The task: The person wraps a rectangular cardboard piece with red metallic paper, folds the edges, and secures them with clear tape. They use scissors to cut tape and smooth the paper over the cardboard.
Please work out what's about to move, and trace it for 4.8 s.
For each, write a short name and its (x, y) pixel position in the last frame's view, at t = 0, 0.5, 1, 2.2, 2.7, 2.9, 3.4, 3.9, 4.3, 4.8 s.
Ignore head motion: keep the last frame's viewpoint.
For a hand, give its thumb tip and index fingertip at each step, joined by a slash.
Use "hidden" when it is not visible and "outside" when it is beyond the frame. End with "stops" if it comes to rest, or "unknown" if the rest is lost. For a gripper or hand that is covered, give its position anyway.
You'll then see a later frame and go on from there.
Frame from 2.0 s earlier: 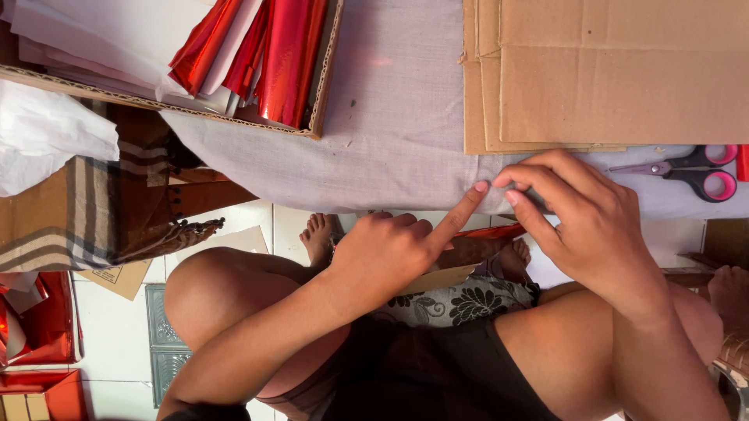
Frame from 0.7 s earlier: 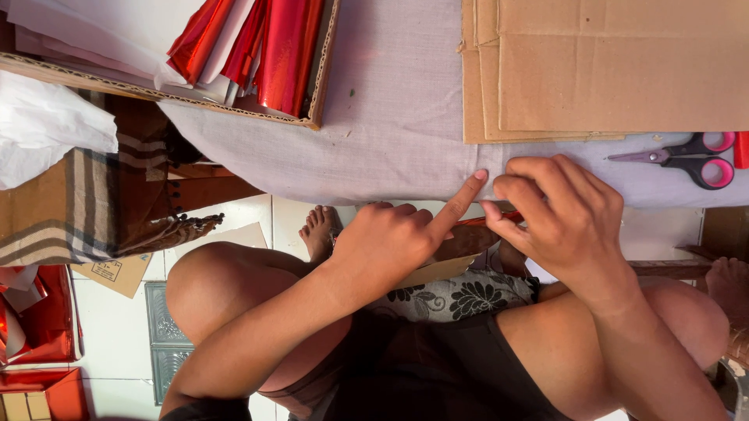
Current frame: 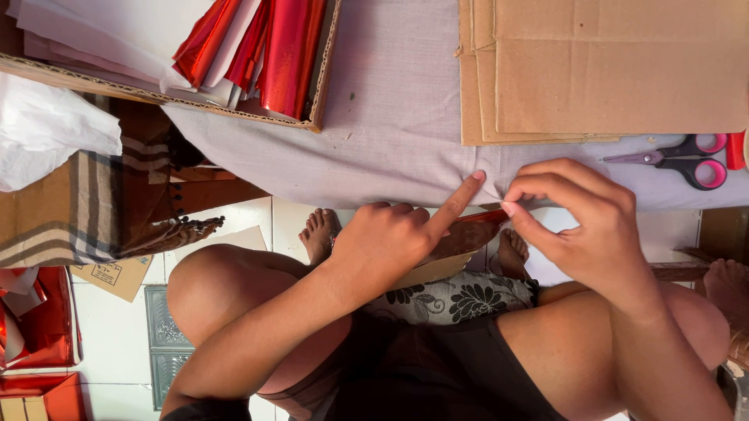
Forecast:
cardboard piece partly wrapped in red foil: (456, 243) (464, 254) (513, 304) (534, 313) (526, 315) (519, 300) (493, 295) (480, 326) (482, 324) (506, 302)
small strip of clear tape: (496, 191) (558, 227) (556, 258) (559, 282) (540, 292) (528, 283) (524, 248) (511, 243) (506, 240) hidden
left hand: (435, 221)/(474, 179) (448, 238)/(464, 189) (514, 284)/(478, 271) (528, 294)/(488, 286) (523, 298)/(486, 286) (511, 282)/(488, 275) (503, 252)/(511, 247) (504, 248)/(507, 239) (500, 242)/(500, 239) (507, 238)/(512, 230)
right hand: (510, 196)/(510, 200) (576, 232)/(581, 218) (573, 262)/(571, 258) (565, 278)/(561, 280) (552, 292)/(546, 296) (546, 284)/(537, 286) (543, 244)/(533, 255) (522, 248)/(520, 256) (519, 247)/(513, 249) (570, 238)/(582, 210)

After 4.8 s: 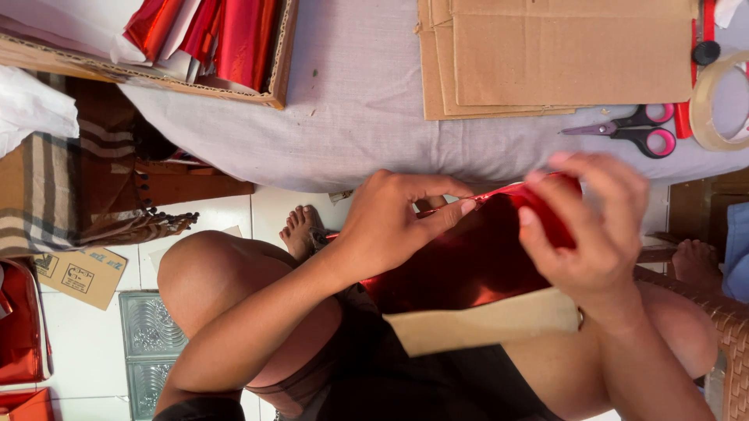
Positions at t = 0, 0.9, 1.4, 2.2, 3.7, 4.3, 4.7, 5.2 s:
cardboard piece partly wrapped in red foil: (470, 269) (490, 257) (512, 199) (509, 233) (493, 249) (476, 262) (461, 237) (524, 211)
left hand: (469, 205)/(474, 198) (471, 200)/(455, 215) (449, 202)/(448, 197) (432, 203)/(431, 197) (457, 233)/(467, 185) (457, 239)/(439, 241) (421, 202)/(407, 210) (424, 181)/(377, 202)
right hand: (528, 202)/(537, 173) (523, 209)/(526, 195) (609, 176)/(612, 173) (606, 197)/(611, 178) (548, 229)/(552, 233) (544, 201)/(541, 203) (556, 207)/(557, 186) (646, 139)/(687, 186)

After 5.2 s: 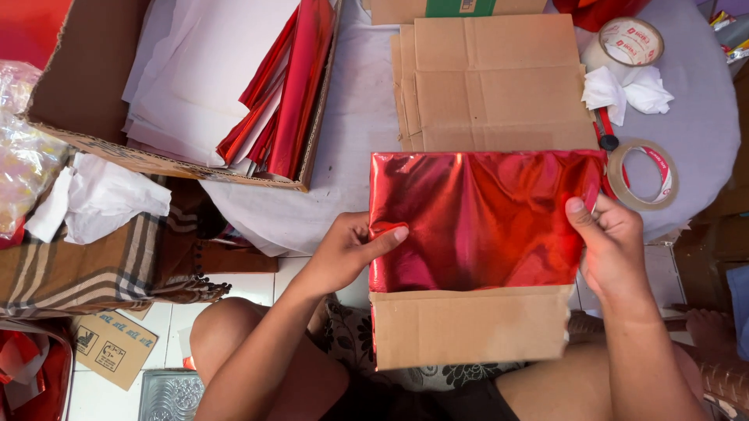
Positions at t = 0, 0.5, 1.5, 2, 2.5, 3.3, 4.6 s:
cardboard piece partly wrapped in red foil: (477, 251) (469, 215) (469, 187) (447, 142) (460, 137) (415, 139) (415, 139)
bundle of red foil sheets with white backs: (281, 99) (281, 99) (281, 99) (281, 99) (281, 99) (200, 94) (202, 76)
left hand: (404, 232)/(371, 248) (351, 181)/(371, 169) (360, 182)/(382, 174) (353, 170)/(370, 150) (362, 165)/(321, 124) (284, 151)/(265, 161) (260, 145)/(254, 120)
right hand: (571, 202)/(610, 234) (563, 234)/(558, 222) (594, 193)/(591, 163) (551, 186)/(557, 188) (545, 170)/(547, 170) (305, 147)/(291, 114) (301, 157)/(286, 135)

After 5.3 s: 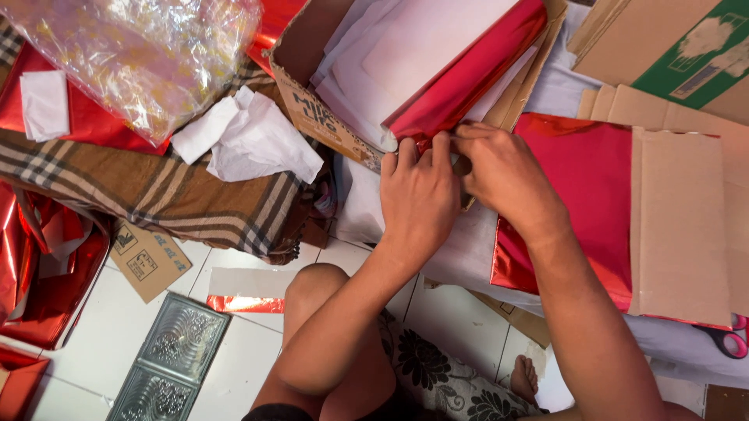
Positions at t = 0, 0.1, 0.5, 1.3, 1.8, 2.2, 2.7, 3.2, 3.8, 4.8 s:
cardboard piece partly wrapped in red foil: (609, 216) (609, 216) (609, 216) (609, 216) (609, 216) (609, 216) (609, 216) (609, 216) (609, 216) (590, 202)
loose red metallic paper sheet: hidden hidden hidden hidden hidden hidden (487, 129) (561, 132) outside (685, 257)
bundle of red foil sheets with white backs: (462, 76) (466, 72) (471, 72) (469, 73) (472, 72) (472, 77) (469, 71) (493, 86) (582, 161) (582, 161)
left hand: (441, 173)/(443, 143) (449, 173)/(442, 148) (443, 169)/(442, 141) (439, 162)/(441, 152) (432, 156)/(442, 143) (438, 160)/(443, 143) (444, 159)/(446, 149) (493, 157)/(497, 153) (566, 347)/(615, 289) (574, 320)/(644, 267)
right hand: (476, 174)/(458, 156) (475, 170)/(460, 160) (469, 161)/(454, 158) (467, 181)/(454, 142) (469, 177)/(455, 151) (468, 166)/(453, 145) (490, 140)/(477, 129) (633, 181)/(591, 156) outside outside

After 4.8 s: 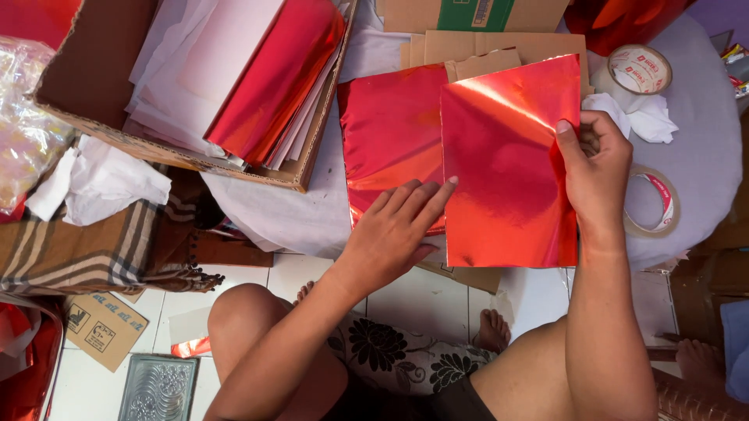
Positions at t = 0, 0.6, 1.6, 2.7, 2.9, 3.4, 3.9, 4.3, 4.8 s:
cardboard piece partly wrapped in red foil: (404, 140) (411, 166) (382, 334) (390, 326) (392, 331) (393, 338) stops
loose red metallic paper sheet: (510, 164) (517, 177) (486, 285) (460, 279) (460, 277) (455, 282) (453, 282) (453, 282) (447, 282)
left hand: (436, 252)/(451, 182) (389, 203)/(377, 149) (418, 281)/(437, 250) (420, 259)/(427, 209) (423, 240)/(433, 216) (426, 248)/(437, 219) (423, 237)/(431, 221) (428, 241)/(439, 241) (435, 252)/(432, 259)
right hand: (564, 124)/(562, 126) (549, 147)/(575, 119) (509, 242)/(522, 233) (477, 251)/(472, 222) (482, 250)/(477, 211) (478, 247)/(460, 217) (469, 250)/(455, 217) (476, 249)/(460, 217) (474, 255)/(462, 219)

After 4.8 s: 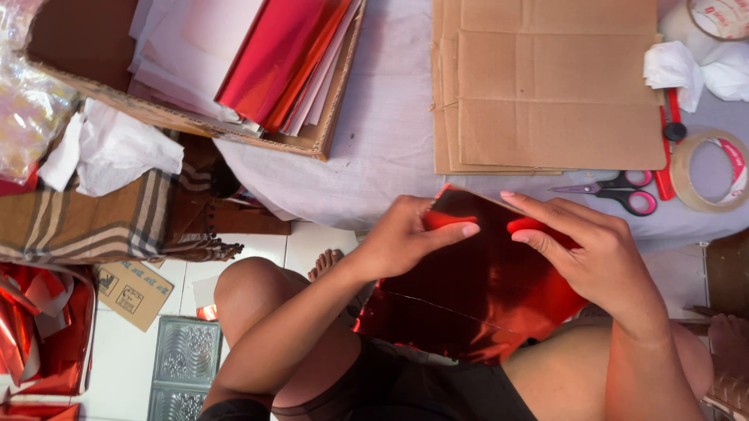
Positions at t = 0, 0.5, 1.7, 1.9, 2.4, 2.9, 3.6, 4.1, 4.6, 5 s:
cardboard piece partly wrapped in red foil: (421, 322) (452, 307) (462, 304) (454, 302) (458, 305) (458, 304) (461, 307) (460, 288) (467, 240) (460, 244)
loose red metallic paper sheet: (486, 263) (490, 238) (479, 194) (470, 190) (489, 207) (497, 216) (497, 216) (507, 202) (536, 157) (516, 143)
left hand: (474, 230)/(470, 237) (443, 196)/(393, 209) (398, 155)/(377, 181) (389, 151)/(360, 181) (412, 168)/(377, 195) (419, 179)/(385, 209) (425, 174)/(374, 202) (427, 163)/(425, 174) (431, 124)/(415, 151) (416, 96)/(393, 130)
right hand: (517, 234)/(506, 193) (580, 221)/(582, 206) (557, 220)/(549, 215) (546, 247)/(541, 224) (554, 212)/(559, 192) (563, 215)/(580, 179) (554, 222)/(575, 188) (573, 207)/(588, 183) (596, 179)/(612, 142) (576, 161)/(590, 133)

